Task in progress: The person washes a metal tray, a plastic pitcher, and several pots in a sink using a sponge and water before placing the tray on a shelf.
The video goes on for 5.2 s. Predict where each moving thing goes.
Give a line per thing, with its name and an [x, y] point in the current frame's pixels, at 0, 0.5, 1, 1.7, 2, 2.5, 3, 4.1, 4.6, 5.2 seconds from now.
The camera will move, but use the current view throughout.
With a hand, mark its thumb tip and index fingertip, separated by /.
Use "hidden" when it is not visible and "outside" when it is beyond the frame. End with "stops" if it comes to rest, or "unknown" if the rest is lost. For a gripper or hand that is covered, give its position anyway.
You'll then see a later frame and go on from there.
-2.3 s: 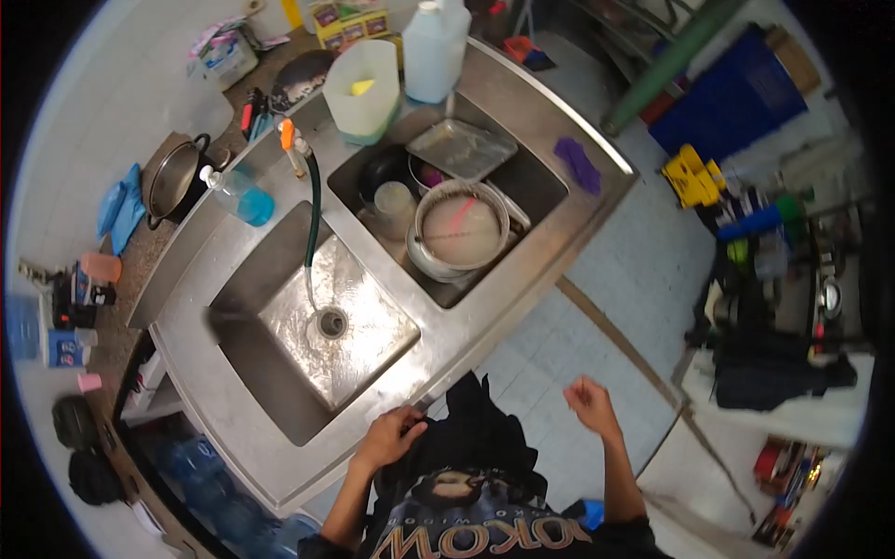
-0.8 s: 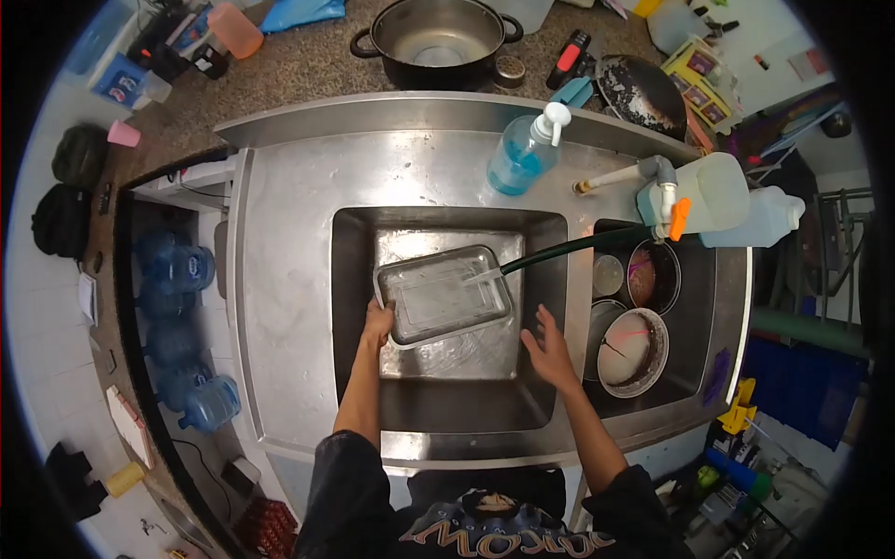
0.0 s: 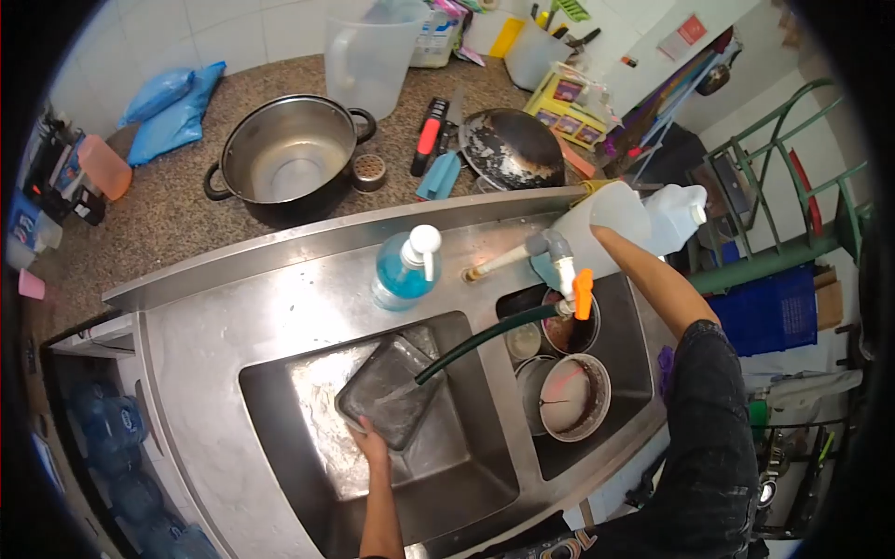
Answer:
rectangular metal tray: [390, 391] [347, 438] [409, 485] [405, 467] [407, 466] [405, 468] [407, 463] [390, 472] [396, 484] [369, 459]
yellow sponge with dark scouring side: hidden [669, 222] [380, 513] [382, 451] [388, 468] [388, 450] [407, 450] [354, 491] [373, 473] [368, 495]
left hand: [362, 416]/[351, 412] [356, 463]/[331, 455] [370, 522]/[337, 504] [369, 490]/[340, 474] [393, 478]/[353, 460] [402, 502]/[356, 493] [393, 507]/[350, 494] [362, 500]/[344, 484] [388, 509]/[357, 491] [342, 502]/[329, 488]
right hand: [576, 228]/[582, 212] [669, 233]/[683, 186] [404, 516]/[383, 507] [389, 463]/[382, 448] [398, 485]/[392, 462] [394, 469]/[396, 446] [416, 465]/[413, 439] [367, 497]/[363, 479] [388, 481]/[371, 468] [387, 503]/[368, 493]

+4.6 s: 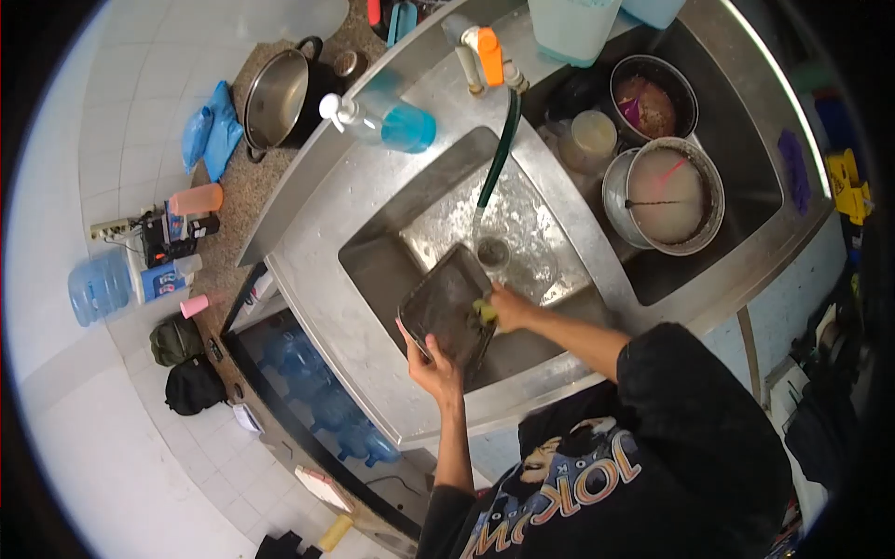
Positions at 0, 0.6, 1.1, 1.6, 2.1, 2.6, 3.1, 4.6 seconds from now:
rectangular metal tray: [447, 310] [437, 292] [461, 309] [477, 316] [478, 296] [497, 255] [459, 246] [468, 244]
yellow sponge with dark scouring side: [485, 309] [447, 327] [461, 289] [501, 271] [476, 319] outside outside outside
left hand: [430, 335]/[399, 319] [402, 333]/[399, 324] [415, 337]/[413, 327] [443, 328]/[421, 317] [437, 319]/[431, 307] [467, 286]/[457, 280] [453, 283]/[426, 283] [470, 302]/[447, 290]
right hand: [498, 315]/[481, 305] [464, 334]/[443, 325] [473, 303]/[454, 286] [507, 290]/[500, 272] [486, 326]/[471, 312] outside [507, 178]/[498, 160] [505, 212]/[507, 209]

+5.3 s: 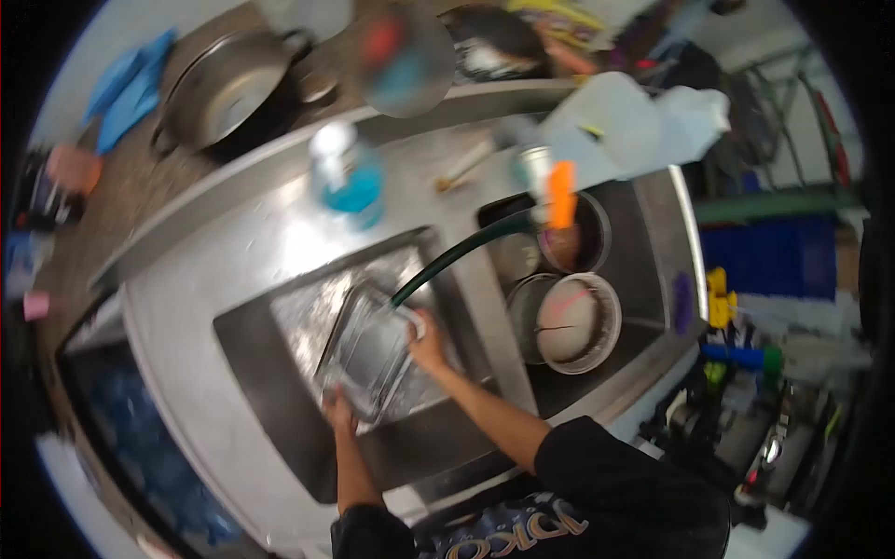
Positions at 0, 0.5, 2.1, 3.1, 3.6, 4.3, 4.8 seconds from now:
rectangular metal tray: [369, 349] [382, 325] [377, 336] [339, 359] [351, 354] [355, 345] [357, 346]
blue scrub brush with red bristles: [401, 77] [401, 77] [422, 375] [384, 348] [385, 326] [383, 347] [388, 322]
left hand: [337, 383]/[335, 383] [358, 362]/[351, 371] [336, 339]/[323, 322] [323, 402]/[310, 367] [339, 402]/[322, 364] [339, 395]/[328, 353] [336, 395]/[327, 356]
right hand: [406, 328]/[417, 308] [536, 316]/[532, 297] [422, 373]/[427, 355] [383, 355]/[387, 343] [382, 338]/[388, 324] [390, 349]/[382, 348] [393, 336]/[384, 331]

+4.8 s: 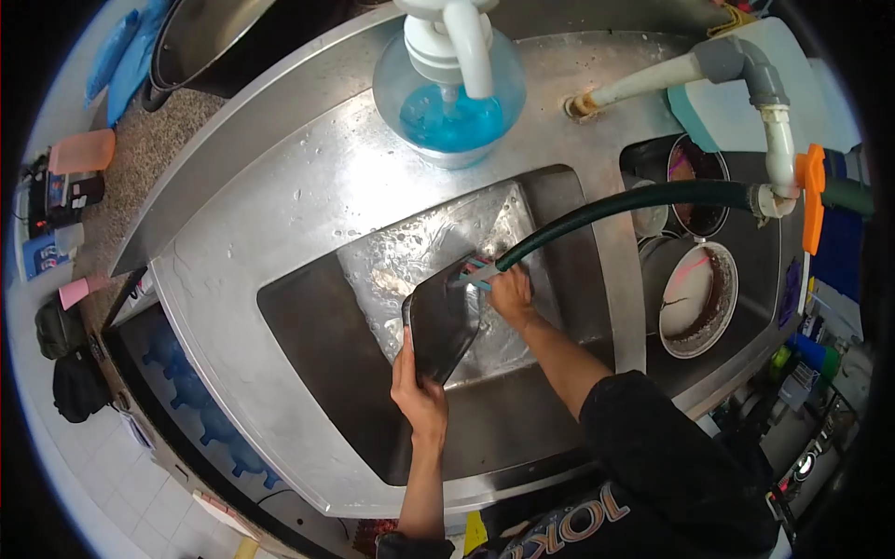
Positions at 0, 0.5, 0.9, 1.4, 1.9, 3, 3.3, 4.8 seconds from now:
rectangular metal tray: [445, 316] [469, 319] [482, 307] [493, 312] [498, 308] [500, 303] [499, 304] [460, 287]
blue scrub brush with red bristles: [478, 273] [486, 278] [464, 302] [470, 323] [483, 283] [482, 319] [498, 276] [398, 287]
left hand: [415, 377]/[406, 331] [462, 382]/[430, 380] [450, 354]/[438, 333] [440, 346]/[437, 335] [451, 348]/[447, 332] [456, 341]/[448, 329] [460, 341]/[448, 332] [410, 297]/[402, 290]
right hand: [485, 290]/[474, 283] [484, 287]/[486, 271] [470, 301]/[463, 284] [475, 319]/[462, 308] [479, 302]/[473, 283] [486, 326]/[479, 307] [495, 287]/[496, 264] [402, 284]/[391, 265]

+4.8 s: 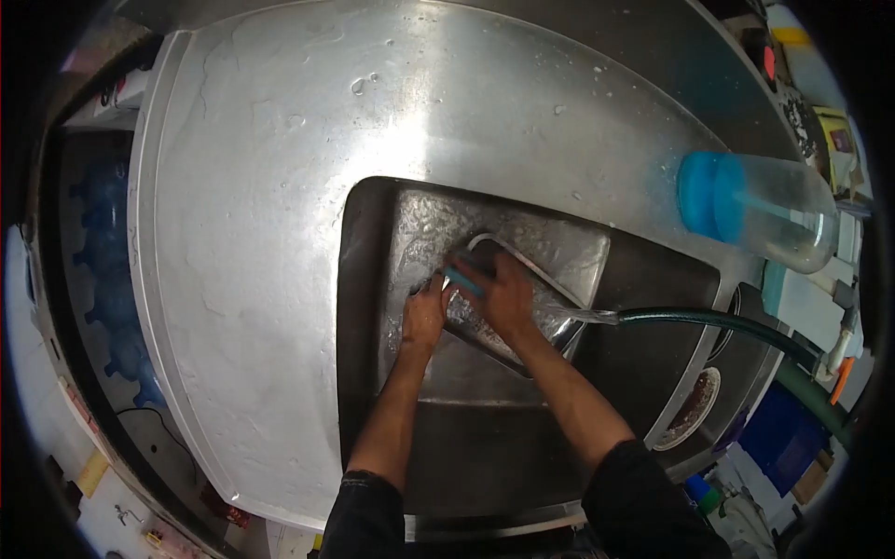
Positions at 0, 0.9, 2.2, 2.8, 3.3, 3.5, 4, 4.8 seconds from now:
rectangular metal tray: [512, 306] [514, 315] [503, 349] [501, 350] [501, 351] [500, 348] [502, 339] [492, 323]
blue scrub brush with red bristles: [466, 275] [475, 302] [529, 302] [512, 304] [539, 294] [531, 298] [502, 335] [503, 318]
left hand: [449, 289]/[441, 275] [460, 347]/[446, 351] [473, 334]/[460, 322] [467, 334]/[456, 325] [471, 335]/[456, 324] [472, 333]/[454, 322] [462, 337]/[446, 333] [489, 359]/[475, 355]
right hand: [470, 274]/[475, 247] [474, 308]/[486, 284] [514, 300]/[540, 288] [510, 307]/[526, 289] [526, 301]/[545, 296] [523, 300]/[544, 286] [499, 350]/[499, 323] [500, 329]/[505, 304]

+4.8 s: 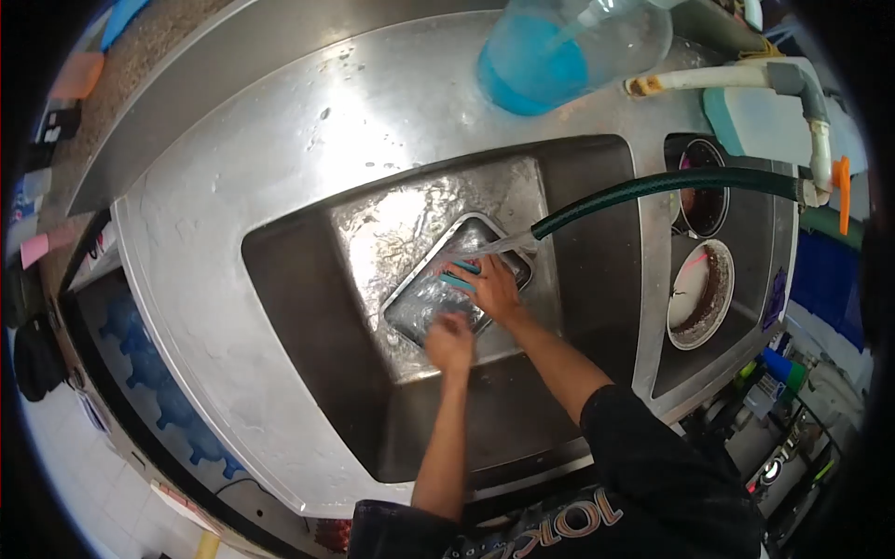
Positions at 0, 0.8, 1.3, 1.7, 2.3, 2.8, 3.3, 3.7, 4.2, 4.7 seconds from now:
rectangular metal tray: [456, 284] [480, 280] [480, 284] [481, 283] [480, 283] [485, 275] [485, 283] [471, 276] [496, 259] [515, 216]
blue scrub brush with red bristles: [460, 275] [459, 251] [464, 256] [492, 270] [490, 303] [464, 230] [506, 223] [489, 268] [633, 413] [786, 297]
left hand: [465, 317]/[454, 318] [469, 317]/[450, 320] [462, 322]/[439, 318] [458, 320]/[437, 317] [459, 322]/[439, 314] [462, 313]/[446, 308] [457, 310]/[439, 299] [459, 311]/[431, 294] [466, 261]/[454, 263] [514, 235]/[497, 194]
right hand: [464, 285]/[454, 262] [460, 263]/[459, 236] [452, 268]/[460, 247] [479, 276]/[499, 257] [483, 312]/[481, 287] [453, 250]/[458, 222] [472, 233]/[490, 209] [474, 280]/[482, 253] [614, 410]/[618, 366] [778, 287]/[787, 278]

